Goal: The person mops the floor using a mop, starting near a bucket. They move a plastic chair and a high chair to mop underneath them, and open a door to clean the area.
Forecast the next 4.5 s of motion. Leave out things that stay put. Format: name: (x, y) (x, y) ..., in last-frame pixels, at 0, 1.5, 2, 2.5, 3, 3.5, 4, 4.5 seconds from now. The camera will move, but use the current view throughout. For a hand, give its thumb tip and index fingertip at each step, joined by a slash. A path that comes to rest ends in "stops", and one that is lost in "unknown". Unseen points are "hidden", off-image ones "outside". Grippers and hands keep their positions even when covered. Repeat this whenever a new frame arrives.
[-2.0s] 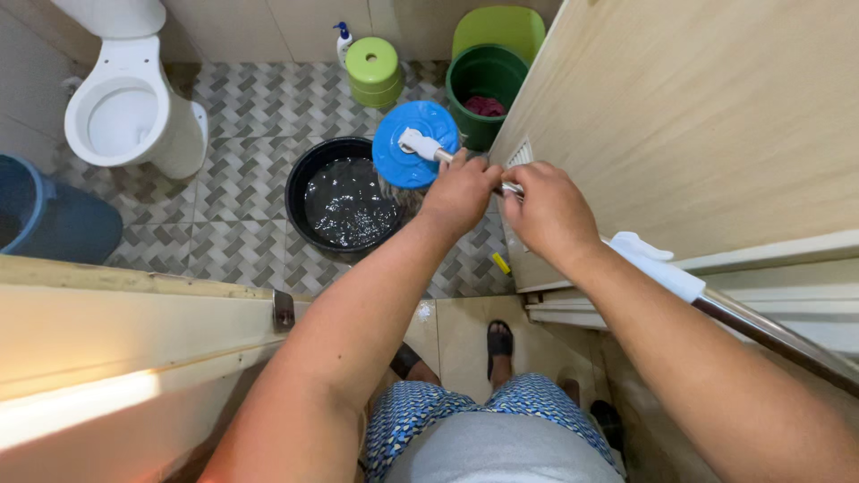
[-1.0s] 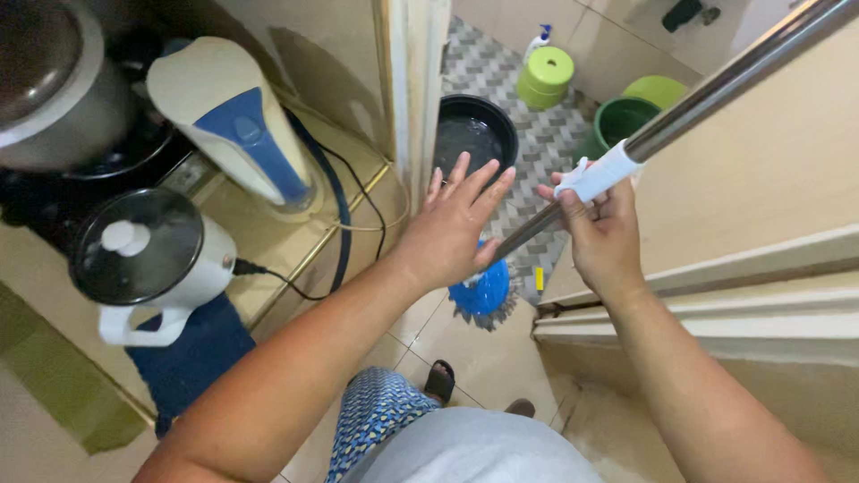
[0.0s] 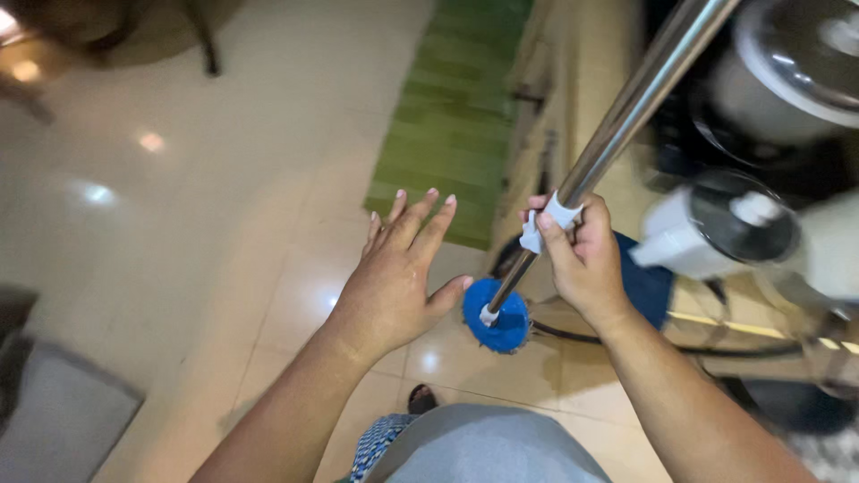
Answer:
spin mop with blue head: (550, 221) outside outside outside outside hidden hidden hidden
left hand: (469, 284)/(448, 199) outside outside outside unknown
right hand: (548, 218)/(556, 195) outside outside outside outside unknown

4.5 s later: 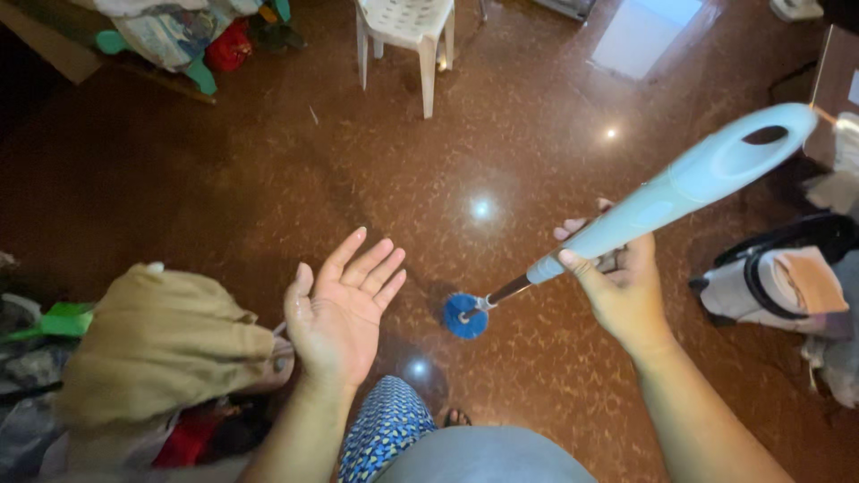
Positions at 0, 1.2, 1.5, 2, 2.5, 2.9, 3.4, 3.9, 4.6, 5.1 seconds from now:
spin mop with blue head: (564, 260) outside outside outside outside outside outside outside outside outside
left hand: (301, 266)/(363, 232) outside outside outside outside outside outside outside outside outside
right hand: (567, 256)/(599, 210) outside outside outside outside outside outside outside outside outside

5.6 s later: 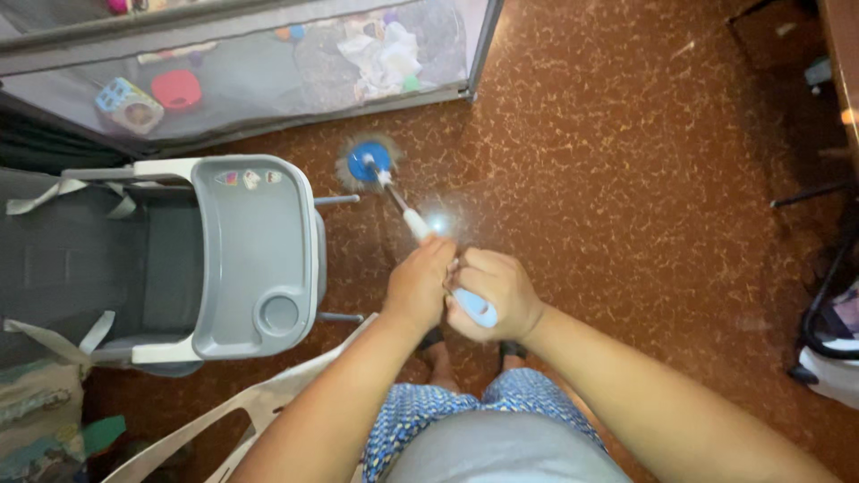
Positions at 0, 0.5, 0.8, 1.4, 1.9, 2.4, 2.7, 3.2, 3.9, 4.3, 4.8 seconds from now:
spin mop with blue head: (416, 224) (516, 196) (582, 189) (474, 194) (386, 237) (373, 224) (374, 230) (332, 303) (272, 300) (344, 275) (375, 221)
gray baby high chair: (161, 258) (161, 258) (161, 258) (166, 257) (178, 247) (200, 254) (188, 280) (161, 420) outside stops
left hand: (451, 268)/(453, 258) (542, 252)/(557, 214) (589, 247)/(603, 218) (351, 272)/(322, 260) (314, 319)/(307, 310) (317, 315)/(312, 305) (316, 344)/(310, 332) (305, 437)/(299, 428) (338, 280)/(303, 263) (413, 261)/(400, 269) (440, 263)/(434, 232)
right hand: (450, 296)/(452, 282) (557, 258)/(569, 240) (580, 260)/(595, 244) (432, 231)/(447, 231) (348, 282)/(341, 268) (314, 259)/(316, 220) (315, 269)/(314, 219) (276, 367)/(256, 322) (223, 363)/(225, 334) (395, 379)/(398, 363) (432, 299)/(422, 287)

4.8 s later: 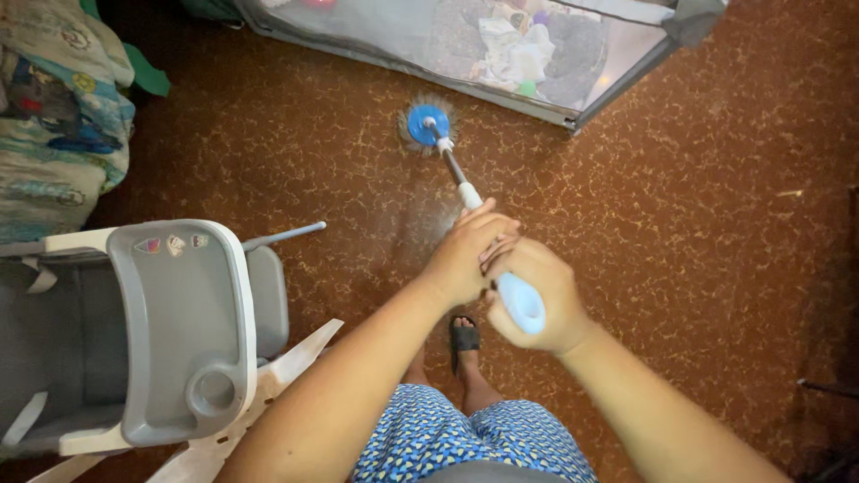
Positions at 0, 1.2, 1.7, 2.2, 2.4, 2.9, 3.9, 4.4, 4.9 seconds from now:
spin mop with blue head: (470, 196) (535, 200) (478, 205) (477, 185) (450, 161) (323, 116) (223, 95) (294, 101) (316, 105)
left hand: (498, 268)/(510, 236) (544, 236)/(552, 240) (491, 238)/(501, 226) (529, 225)/(530, 195) (493, 210)/(500, 181) (384, 181)/(389, 154) (291, 159)/(294, 129) (358, 170)/(365, 147) (375, 180)/(384, 149)
right hand: (494, 295)/(494, 280) (532, 273)/(555, 251) (495, 285)/(502, 258) (519, 242)/(541, 222) (485, 223)/(505, 209) (364, 175)/(390, 161) (246, 154)/(253, 124) (302, 163)/(318, 142) (319, 163)/(338, 143)

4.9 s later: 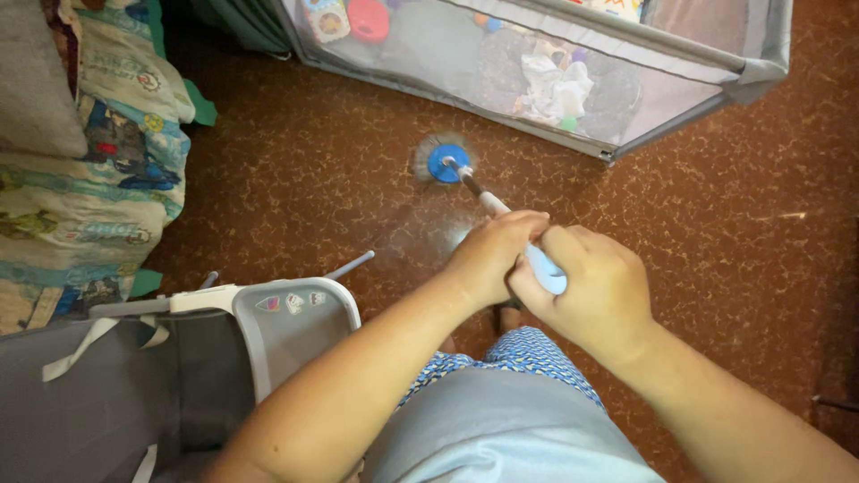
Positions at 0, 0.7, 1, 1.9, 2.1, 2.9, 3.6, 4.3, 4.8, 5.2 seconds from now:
spin mop with blue head: (493, 204) (364, 206) (311, 146) (227, 82) (227, 79) (255, 18) (310, 20) (286, 79) (203, 154) (173, 211)
left hand: (533, 265)/(540, 236) (422, 239)/(421, 220) (373, 172)/(365, 152) (304, 107)/(295, 96) (306, 112)/(296, 94) (329, 66)/(322, 48) (383, 78)/(378, 53) (360, 113)/(350, 88) (275, 169)/(276, 162) (253, 208)/(229, 187)
right hand: (522, 269)/(541, 252) (405, 262)/(418, 245) (344, 194)/(348, 172) (291, 110)/(291, 85) (288, 113)/(282, 91) (302, 53)/(298, 26) (358, 53)/(350, 23) (330, 110)/(333, 90) (263, 193)/(255, 173) (235, 218)/(237, 193)

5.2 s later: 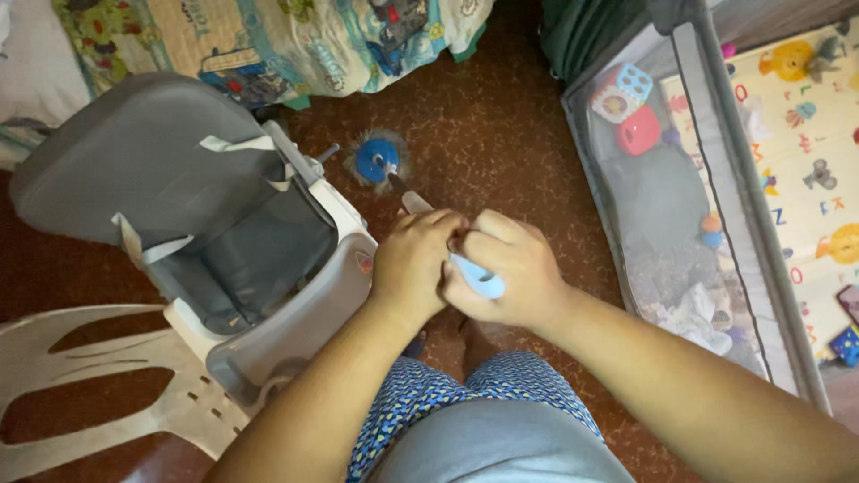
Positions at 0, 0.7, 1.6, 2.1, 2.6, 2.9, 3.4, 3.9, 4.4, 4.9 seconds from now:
spin mop with blue head: (416, 204) (389, 201) (440, 241) (453, 353) outside outside outside (378, 407) (391, 419) (503, 409)
gray baby high chair: (228, 241) (228, 241) (228, 241) (228, 241) (228, 241) (228, 241) (248, 243) (290, 214) (377, 189) (493, 164)
left hand: (455, 252)/(460, 220) (424, 253)/(435, 223) (451, 297)/(464, 283) (480, 412)/(488, 405) outside outside (335, 393)/(315, 358) (238, 311)/(195, 286) (324, 278)/(279, 240) (459, 250)/(419, 211)
right hand: (449, 272)/(473, 263) (422, 280)/(432, 262) (424, 329)/(439, 313) (474, 470)/(486, 449) outside outside outside (359, 422)/(359, 406) (368, 441)/(372, 430) (481, 418)/(492, 417)

